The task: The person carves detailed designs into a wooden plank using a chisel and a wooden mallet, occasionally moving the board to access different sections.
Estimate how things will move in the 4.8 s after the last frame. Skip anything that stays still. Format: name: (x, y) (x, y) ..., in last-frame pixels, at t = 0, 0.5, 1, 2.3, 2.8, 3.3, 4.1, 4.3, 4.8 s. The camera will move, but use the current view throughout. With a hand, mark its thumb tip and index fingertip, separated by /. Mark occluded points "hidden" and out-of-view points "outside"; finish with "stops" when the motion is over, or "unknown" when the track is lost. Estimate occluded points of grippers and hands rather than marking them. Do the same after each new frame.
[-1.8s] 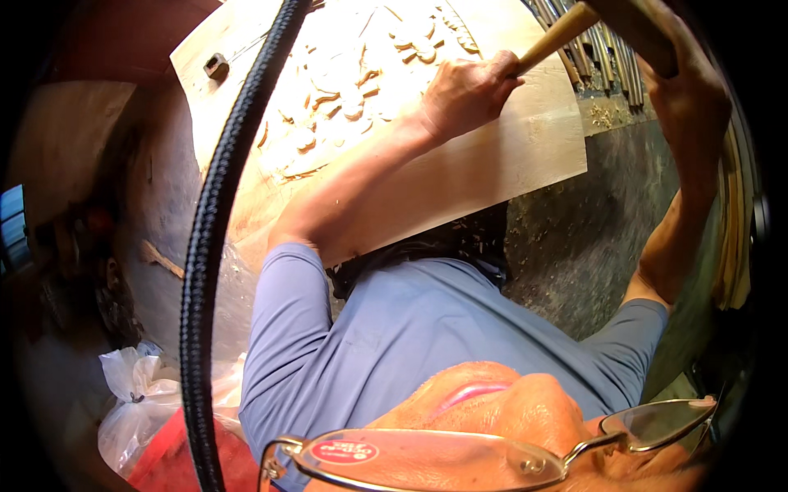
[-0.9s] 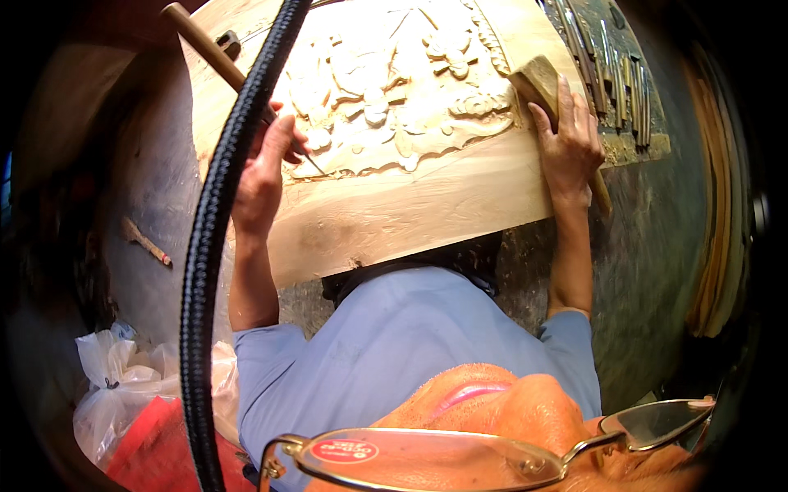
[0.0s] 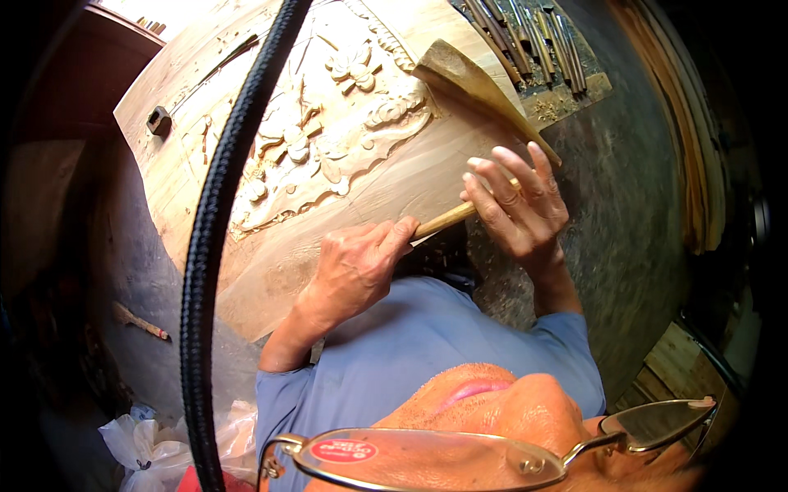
chisel with long light wooden handle: (446, 220) (562, 35) hidden hidden hidden hidden hidden hidden hidden
left hand: (401, 244)/(408, 222) (282, 233)/(266, 223) (241, 250)/(230, 241) (237, 256)/(230, 254) (197, 241)/(188, 237) (211, 66)/(220, 57) (183, 60)/(186, 52) (124, 108)/(125, 103) (136, 116)/(126, 111)
right hand: (481, 186)/(476, 176) (554, 60)/(548, 70) (521, 19)/(523, 29) (533, 42)/(538, 40) (471, 99)/(499, 60) (459, 94)/(483, 62) stops

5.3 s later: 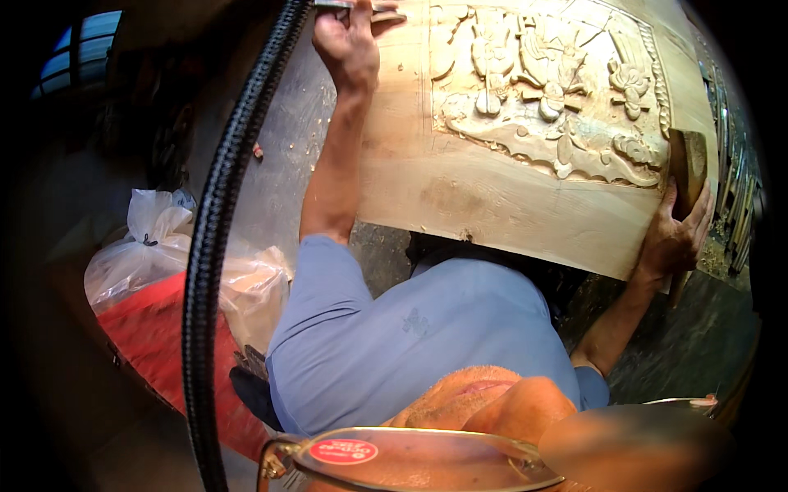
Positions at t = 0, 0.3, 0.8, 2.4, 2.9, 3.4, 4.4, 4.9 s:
wooden mallet: (687, 194) (702, 182) (689, 211) hidden hidden hidden hidden hidden
slim dark metal chisel: (355, 6) (367, 59) (386, 58) hidden hidden (389, 53) (416, 51) (381, 54)
left hand: outside (390, 52)/(384, 54) (415, 64)/(406, 61) (421, 62)/(416, 50) (442, 62)/(434, 50) (414, 58)/(405, 50) (430, 63)/(424, 56) (414, 56)/(404, 55)
right hand: (677, 181)/(708, 178) (695, 188)/(712, 181) (689, 208)/(682, 173) unknown

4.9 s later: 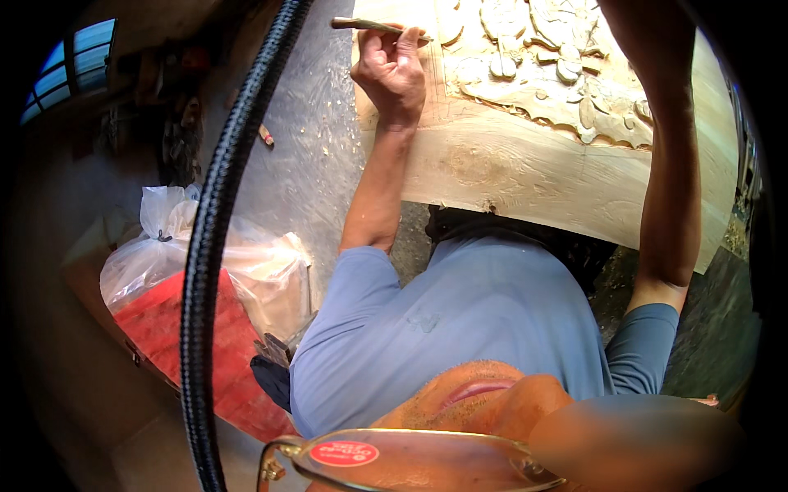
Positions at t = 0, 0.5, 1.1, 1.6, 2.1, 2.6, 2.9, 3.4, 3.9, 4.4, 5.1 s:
wooden mallet: hidden hidden hidden (612, 18) (608, 8) (432, 7) (435, 7) (438, 8) (442, 9) (434, 13) hidden
slim dark metal chisel: (380, 27) (401, 28) (408, 26) (401, 23) (401, 27) (441, 22) (407, 22) (409, 22) (424, 28) (439, 35) (404, 24)
left hand: (415, 26)/(405, 26) (430, 31)/(423, 31) (431, 38)/(425, 31) (426, 32)/(423, 25) (427, 39)/(421, 30) (454, 37)/(442, 30) (440, 30)/(429, 27) (439, 31)/(429, 28) (453, 37)/(442, 33) (451, 37)/(435, 30) (436, 31)/(423, 23)

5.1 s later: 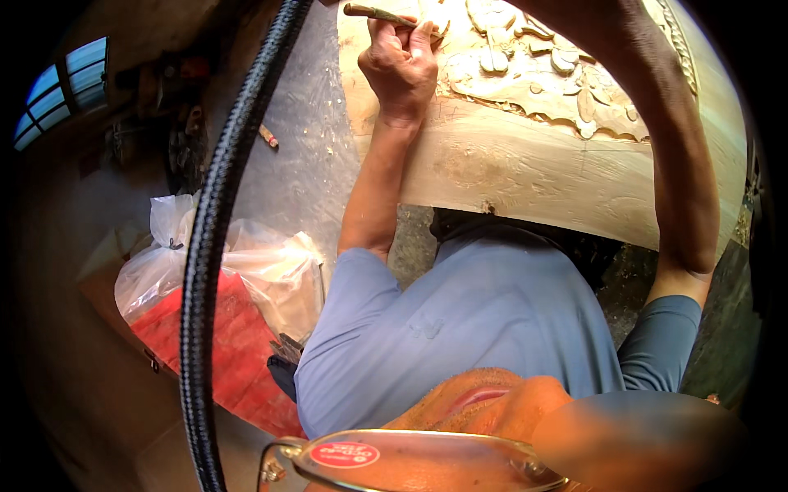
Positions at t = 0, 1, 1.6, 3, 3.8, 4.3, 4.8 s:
wooden mallet: hidden outside hidden (687, 288) (674, 243) (681, 246) (681, 242)
slim dark metal chisel: (392, 17) (423, 11) outside (203, 76) outside outside outside
left hand: (427, 22)/(412, 15) (448, 21)/(429, 15) (453, 14)/(437, 11) (225, 51)/(218, 42) outside outside outside

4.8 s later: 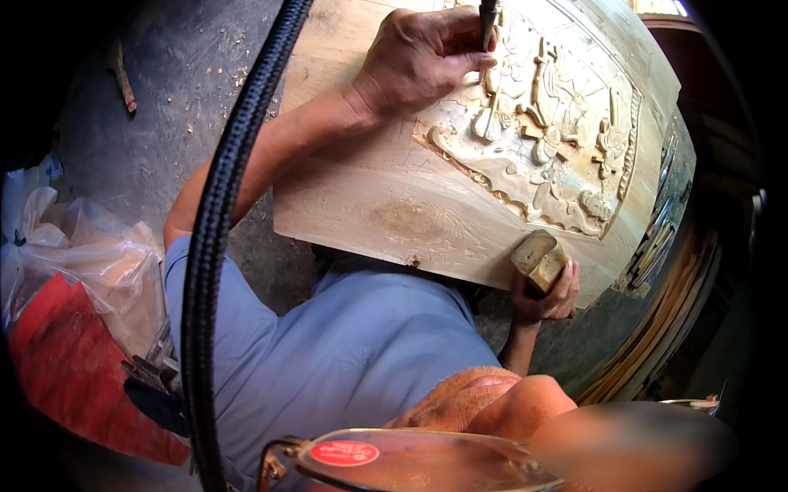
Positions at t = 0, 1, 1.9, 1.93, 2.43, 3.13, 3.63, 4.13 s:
wooden mallet: (543, 264) (540, 266) (601, 81) (603, 68) (605, 59) (590, 73) (607, 250) (534, 269)
slim dark metal chisel: (488, 31) (485, 37) (505, 53) (503, 52) (508, 53) (524, 80) (466, 29) hidden
left hand: (493, 56)/(513, 39) (489, 62)/(511, 42) (489, 69)/(501, 49) (490, 70)/(503, 49) (496, 70)/(502, 50) (493, 88)/(541, 61) (467, 47)/(476, 12) (464, 21)/outside
right hand: (526, 263)/(571, 262) (525, 265)/(570, 263) (615, 35)/outside (607, 27)/outside (613, 22)/outside (597, 66)/(579, 10) (601, 237)/(636, 243) (528, 260)/(567, 258)

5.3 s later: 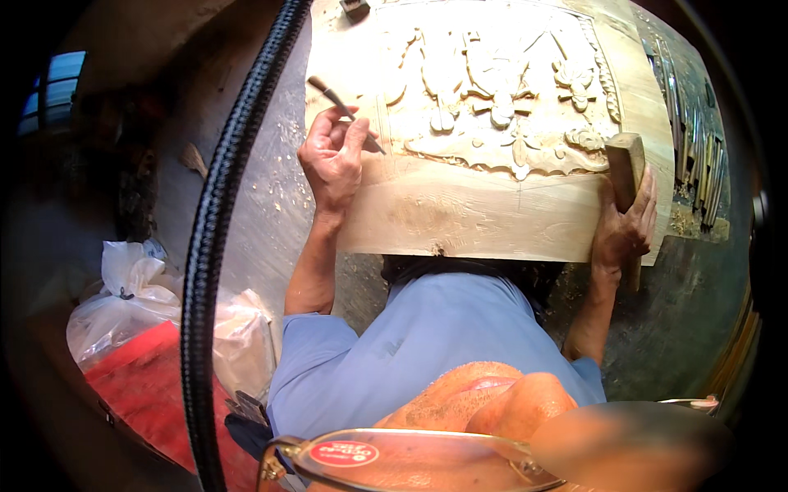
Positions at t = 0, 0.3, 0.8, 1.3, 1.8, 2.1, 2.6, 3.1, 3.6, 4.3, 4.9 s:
wooden mallet: (629, 194) (612, 200) (593, 188) (579, 186) (575, 188) (574, 187) (571, 184) (571, 190) (573, 203) (591, 200) (591, 200)
slim dark metal chisel: (346, 113) (433, 4) (538, 5) (548, 2) hidden hidden hidden hidden hidden hidden hidden
left hand: (365, 119)/(358, 110) (432, 16)/(426, 11) (521, 3)/(522, 2) outside (609, 32)/(609, 27) (656, 94)/(655, 91) (670, 137)/(670, 138) (675, 167)/(670, 167) (663, 216)/(675, 211) (562, 216)/(590, 200) (565, 239)/(582, 214)
right hand: (611, 176)/(647, 164) (594, 182)/(633, 165) (585, 177)/(622, 160) (584, 175)/(619, 154) (598, 181)/(617, 155) (599, 181)/(617, 154) (594, 180)/(614, 159) (595, 184)/(617, 156) (572, 200)/(580, 180) (712, 204)/(712, 207) (703, 177)/(703, 186)

